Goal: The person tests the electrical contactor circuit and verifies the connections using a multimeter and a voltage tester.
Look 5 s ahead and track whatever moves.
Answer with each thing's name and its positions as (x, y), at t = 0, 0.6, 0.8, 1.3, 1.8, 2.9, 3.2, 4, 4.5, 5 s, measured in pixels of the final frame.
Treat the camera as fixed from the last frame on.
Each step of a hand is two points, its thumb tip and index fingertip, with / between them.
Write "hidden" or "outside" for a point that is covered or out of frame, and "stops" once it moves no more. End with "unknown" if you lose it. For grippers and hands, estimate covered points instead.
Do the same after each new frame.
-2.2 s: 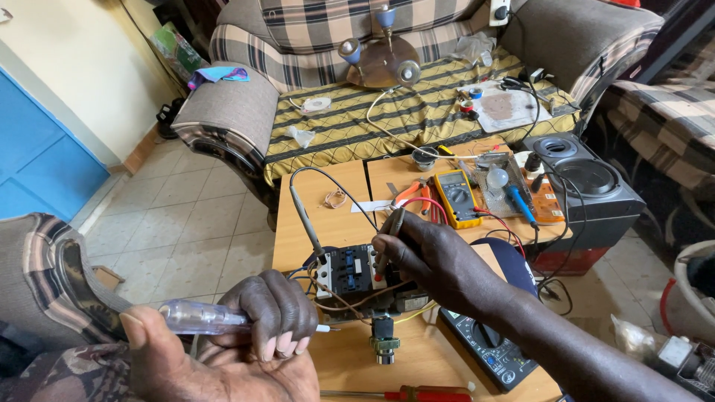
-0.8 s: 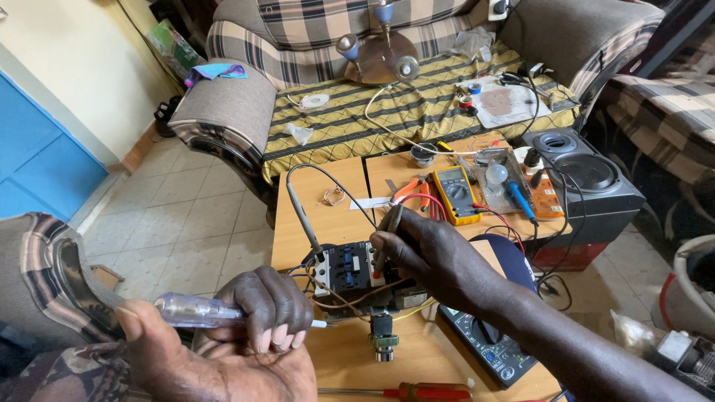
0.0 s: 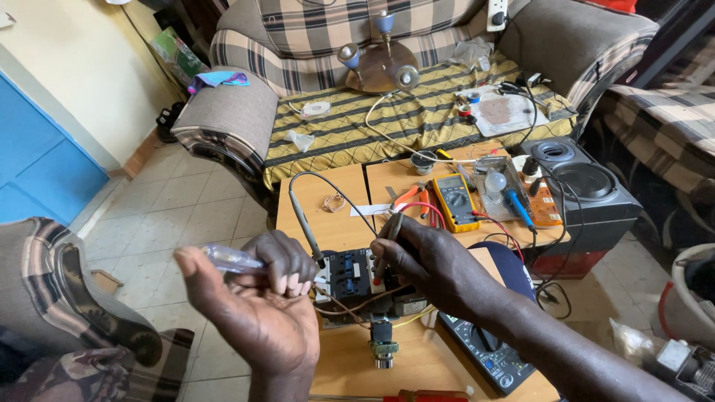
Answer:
clear-handled voltage tester screwdriver: (246, 264) (267, 255) (270, 255) (271, 255) (249, 264) (263, 247) (269, 248) (295, 238) (304, 237) (304, 235)
left hand: (182, 261)/(276, 295) (220, 240)/(292, 292) (227, 240)/(296, 294) (224, 238)/(295, 293) (199, 256)/(278, 299) (213, 240)/(292, 284) (217, 239)/(295, 283) (256, 224)/(319, 272) (270, 223)/(322, 269) (269, 222)/(323, 263)

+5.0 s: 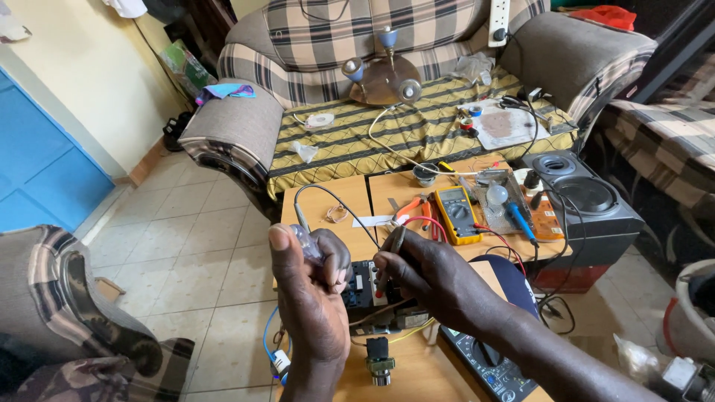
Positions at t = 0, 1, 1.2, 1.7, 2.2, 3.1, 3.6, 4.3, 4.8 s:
clear-handled voltage tester screwdriver: (309, 248) (322, 246) (317, 248) (314, 248) (330, 240) (330, 242) (342, 234) (330, 218) (333, 217)
left hand: (275, 235)/(327, 276) (296, 231)/(333, 284) (285, 229)/(329, 281) (281, 233)/(326, 280) (303, 221)/(338, 275) (304, 221)/(339, 272) (321, 212)/(350, 271) (307, 191)/(337, 241) (310, 187)/(340, 240)

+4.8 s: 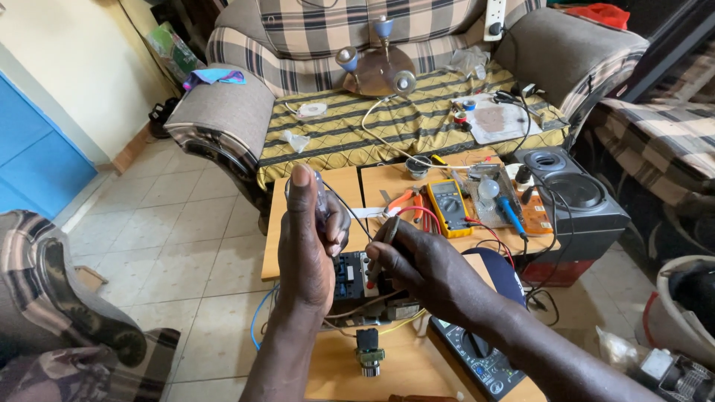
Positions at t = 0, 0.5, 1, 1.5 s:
left hand: (298, 172)/(329, 229) (303, 175)/(342, 223) stops

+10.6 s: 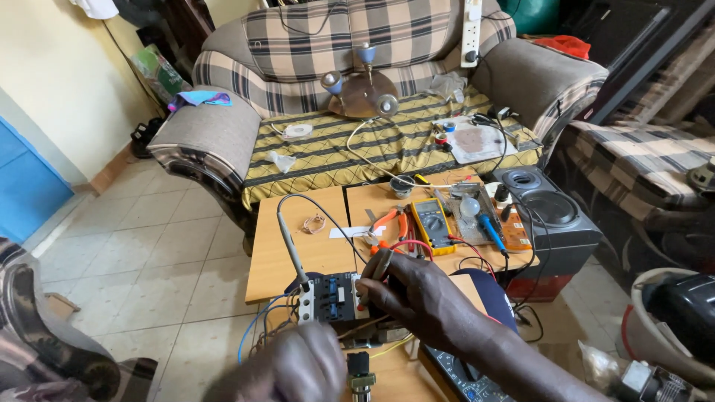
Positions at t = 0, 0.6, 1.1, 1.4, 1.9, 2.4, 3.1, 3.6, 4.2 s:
clear-handled voltage tester screwdriver: hidden (287, 269) (297, 260) (317, 262) (331, 262) (330, 259) (310, 249) (313, 249) (320, 249)
left hand: outside (256, 253)/(307, 302) (267, 243)/(314, 294) (296, 241)/(332, 290) (313, 236)/(333, 286) (312, 235)/(330, 287) (287, 227)/(316, 273) (290, 229)/(319, 267) (295, 228)/(337, 274)

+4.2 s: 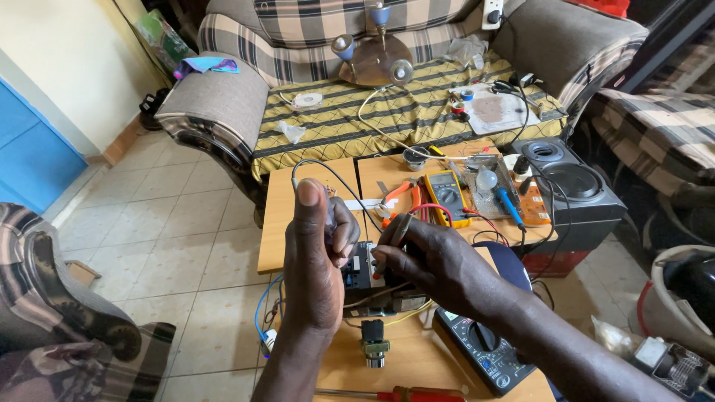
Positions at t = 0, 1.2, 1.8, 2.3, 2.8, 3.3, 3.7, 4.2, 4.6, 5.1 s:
clear-handled voltage tester screwdriver: (330, 214) (317, 221) (325, 218) (333, 217) (320, 223) (305, 229) (289, 243) (285, 247) stops
left hand: (303, 192)/(347, 242) (289, 198)/(321, 243) (298, 198)/(334, 248) (311, 196)/(337, 249) (325, 197)/(344, 252) (266, 219)/(328, 267) (245, 233)/(318, 281) (239, 237)/(314, 286) (238, 241)/(312, 288) (235, 242)/(311, 287)

